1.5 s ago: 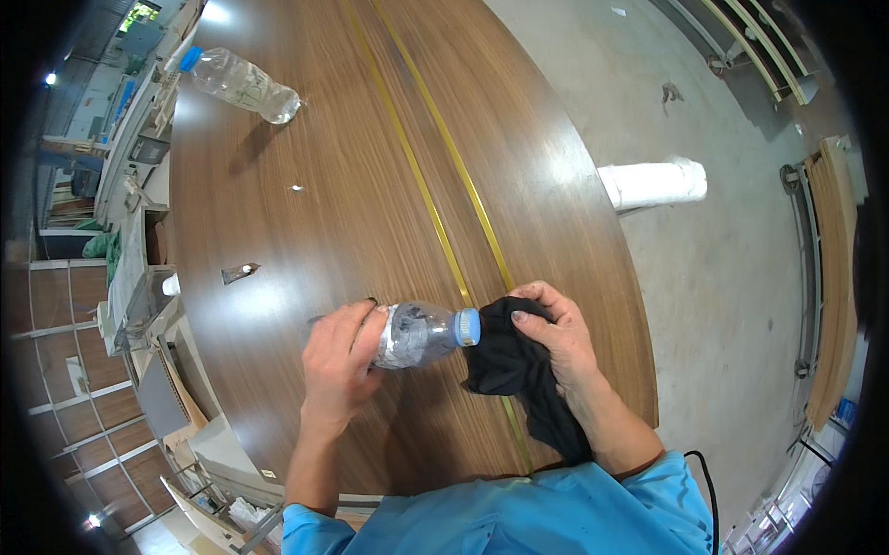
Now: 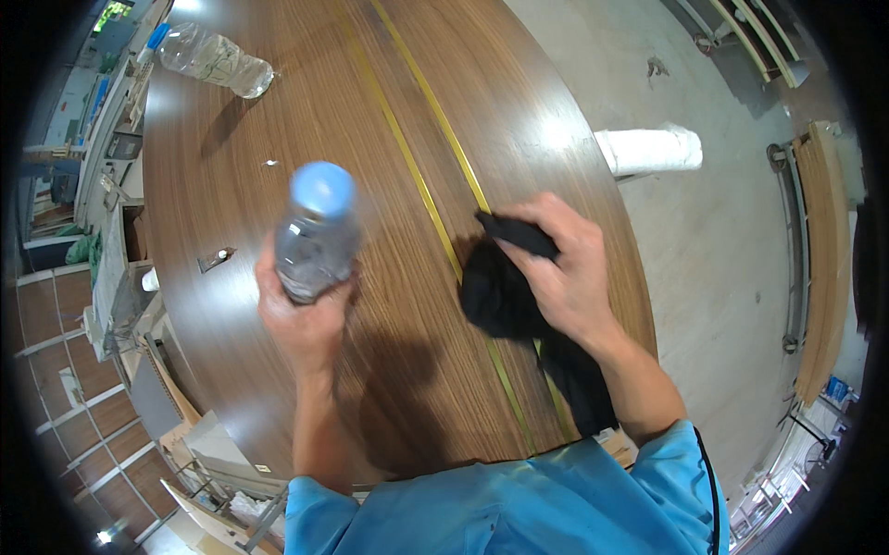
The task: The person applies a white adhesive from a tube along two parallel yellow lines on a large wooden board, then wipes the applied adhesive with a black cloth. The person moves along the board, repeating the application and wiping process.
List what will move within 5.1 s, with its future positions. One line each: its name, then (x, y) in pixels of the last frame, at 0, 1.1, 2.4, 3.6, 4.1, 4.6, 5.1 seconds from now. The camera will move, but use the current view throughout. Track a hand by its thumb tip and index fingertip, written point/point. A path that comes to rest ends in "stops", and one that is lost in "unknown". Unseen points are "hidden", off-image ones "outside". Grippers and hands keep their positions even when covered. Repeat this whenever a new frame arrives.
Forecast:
clear plastic bottle with light blue cap and worn label: (314, 247) (253, 307) stops
black cloth: (511, 301) (507, 256) (534, 267) (472, 175) (482, 287) (455, 204) (486, 285)
left hand: (346, 266)/(284, 232) (263, 321)/(230, 310) (322, 371)/(279, 356) (448, 92)/(406, 60) (473, 267)/(440, 218) (411, 144)/(394, 126) (486, 290)/(466, 251)
right hand: (503, 240)/(500, 212) (477, 182)/(477, 177) (481, 207)/(469, 178) (550, 215)/(549, 185) (555, 217)/(551, 191) (557, 213)/(552, 193) (538, 223)/(533, 184)

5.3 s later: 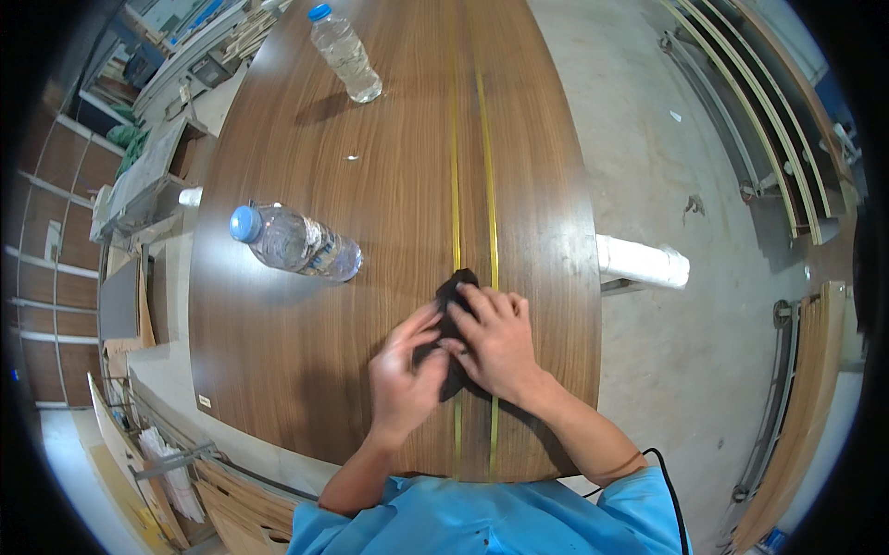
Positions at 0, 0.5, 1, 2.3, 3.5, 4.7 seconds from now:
clear plastic bottle with light blue cap and worn label: (300, 244) (301, 241) (351, 165) (380, 137) (265, 170) (274, 157)
black cloth: (453, 330) (431, 271) (431, 224) (427, 220) (427, 215) (430, 232)
left hand: (435, 357)/(423, 318) (327, 248)/(263, 215) (357, 185)/(372, 135) (382, 149)/(417, 122) (279, 174)/(249, 174) (247, 199)/(236, 190)
right hand: (450, 342)/(455, 304) (441, 254)/(450, 226) (445, 212)/(450, 194) (437, 222)/(446, 196) (443, 211)/(452, 176) (439, 224)/(457, 197)

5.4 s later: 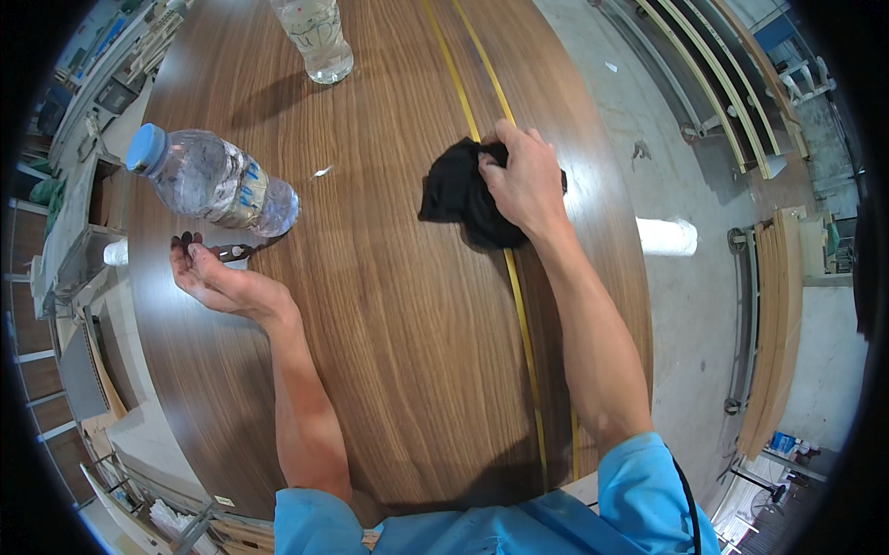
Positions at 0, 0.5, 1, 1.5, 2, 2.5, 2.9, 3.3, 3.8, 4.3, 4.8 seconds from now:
black cloth: (478, 194) (486, 223) (485, 237) (493, 130) (554, 294) (523, 349) (585, 423) (585, 287) (543, 363) (546, 246) (548, 424)
left hand: (192, 249)/(178, 241) (187, 253)/(180, 243) (184, 250)/(178, 242) (176, 261)/(173, 243) (242, 353)/(233, 333) (334, 389)/(315, 372) (468, 442)/(442, 426) (495, 485)/(469, 461) (434, 433)/(385, 409) (441, 434)/(395, 407) (235, 265)/(221, 238)
right hand: (488, 163)/(491, 151) (501, 187)/(499, 177) (495, 199)/(488, 185) (452, 117)/(468, 78) (543, 322)/(521, 270) (508, 390)/(491, 346) (575, 443)/(554, 422) (539, 314)/(553, 255) (510, 396)/(493, 347) (497, 251)/(517, 190) (523, 439)/(515, 404)

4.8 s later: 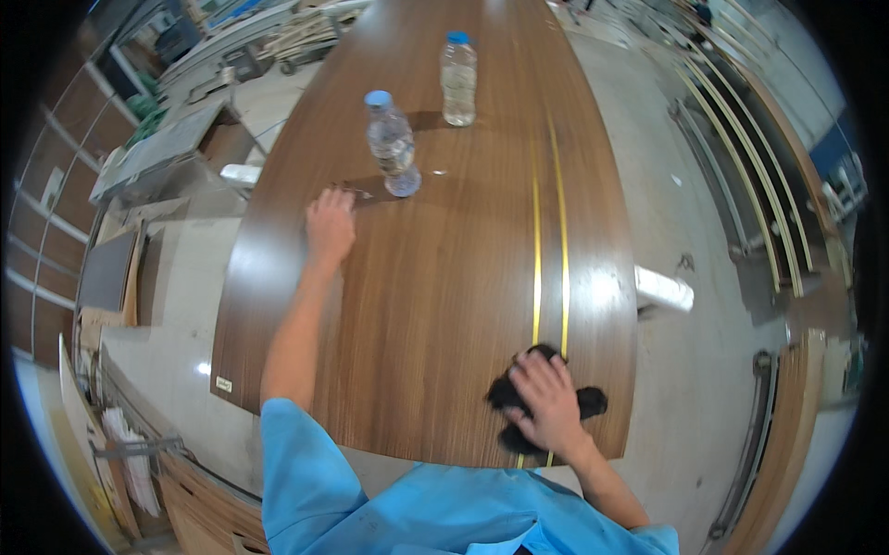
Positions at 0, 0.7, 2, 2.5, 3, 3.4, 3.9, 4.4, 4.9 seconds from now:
black cloth: (536, 400) (558, 356) (519, 396) stops
small brown adhesive tube with white nozzle: (349, 194) (412, 296) (534, 211) (539, 206) (538, 208) (537, 212) (537, 218) (536, 222) (541, 216)
left hand: (350, 213)/(349, 191) (399, 301)/(393, 283) (545, 222)/(538, 214) (552, 217)/(541, 215) (549, 223)/(544, 212) (546, 225)/(548, 215) (544, 229)/(548, 220) (541, 233)/(547, 223) (549, 230)/(546, 222)
right hand: (512, 410)/(515, 370) (527, 365)/(533, 322) (499, 406)/(498, 377) (501, 403)/(500, 375) stops

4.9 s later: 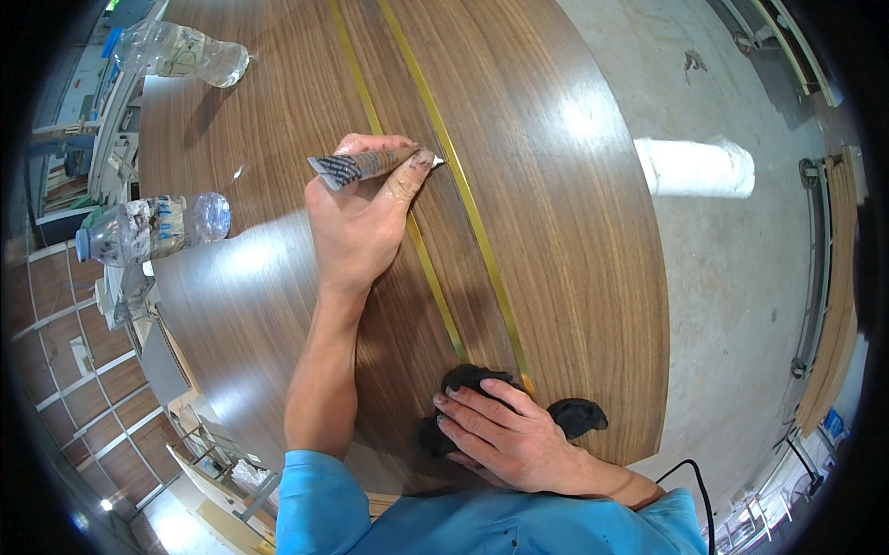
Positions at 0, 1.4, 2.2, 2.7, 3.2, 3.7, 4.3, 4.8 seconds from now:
black cloth: (493, 415) (534, 436) (534, 436) (534, 436) (534, 436) (534, 436) (534, 436) (491, 432)
small brown adhesive tube with white nozzle: (372, 164) (329, 153) (500, 424) (493, 420) (493, 416) (486, 413) (477, 403) (405, 396)
left hand: (423, 161)/(411, 148) (367, 154)/(370, 154) (528, 425)/(499, 418) (527, 423)/(492, 416) (527, 421)/(495, 414) (525, 419)/(492, 412) (518, 415)/(485, 410) (457, 416)/(449, 399)
right hand: (458, 454)/(447, 423) (527, 420)/(523, 387) (479, 230)/(442, 139) (485, 260)/(462, 143) (492, 280)/(462, 182) (469, 260)/(461, 164) (462, 192)/(441, 102) (507, 416)/(501, 305)

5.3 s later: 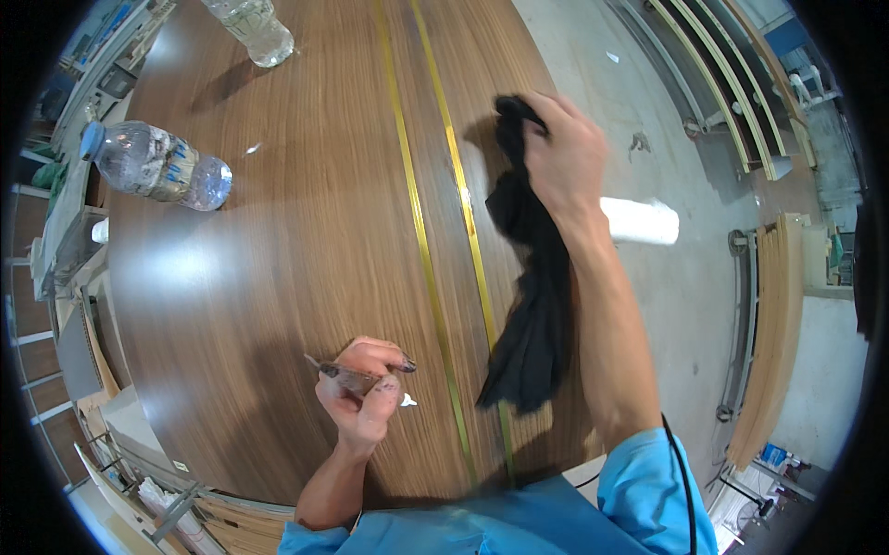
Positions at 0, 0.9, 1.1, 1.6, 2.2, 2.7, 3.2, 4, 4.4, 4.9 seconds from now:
black cloth: (531, 264) (525, 372) (504, 277) (514, 414) (507, 408) (508, 407) stops
small brown adhesive tube with white nozzle: (356, 379) (343, 378) (337, 352) (387, 201) (407, 212) (407, 206) (409, 201) (403, 185) stops
left hand: (392, 385)/(385, 378) (372, 382)/(367, 370) (372, 346)/(354, 327) (428, 209)/(425, 182) (447, 226)/(441, 216) (446, 216)/(438, 213) (449, 209)/(442, 204) (447, 191)/(436, 185) stops
right hand: (527, 128)/(519, 101) (530, 323)/(504, 308) (492, 211)/(484, 167) (482, 415)/(459, 400) (478, 406)/(463, 383) (479, 404)/(464, 384) (480, 401)/(465, 383) (483, 405)/(466, 385) (482, 405)/(464, 386) (483, 419)/(474, 389)

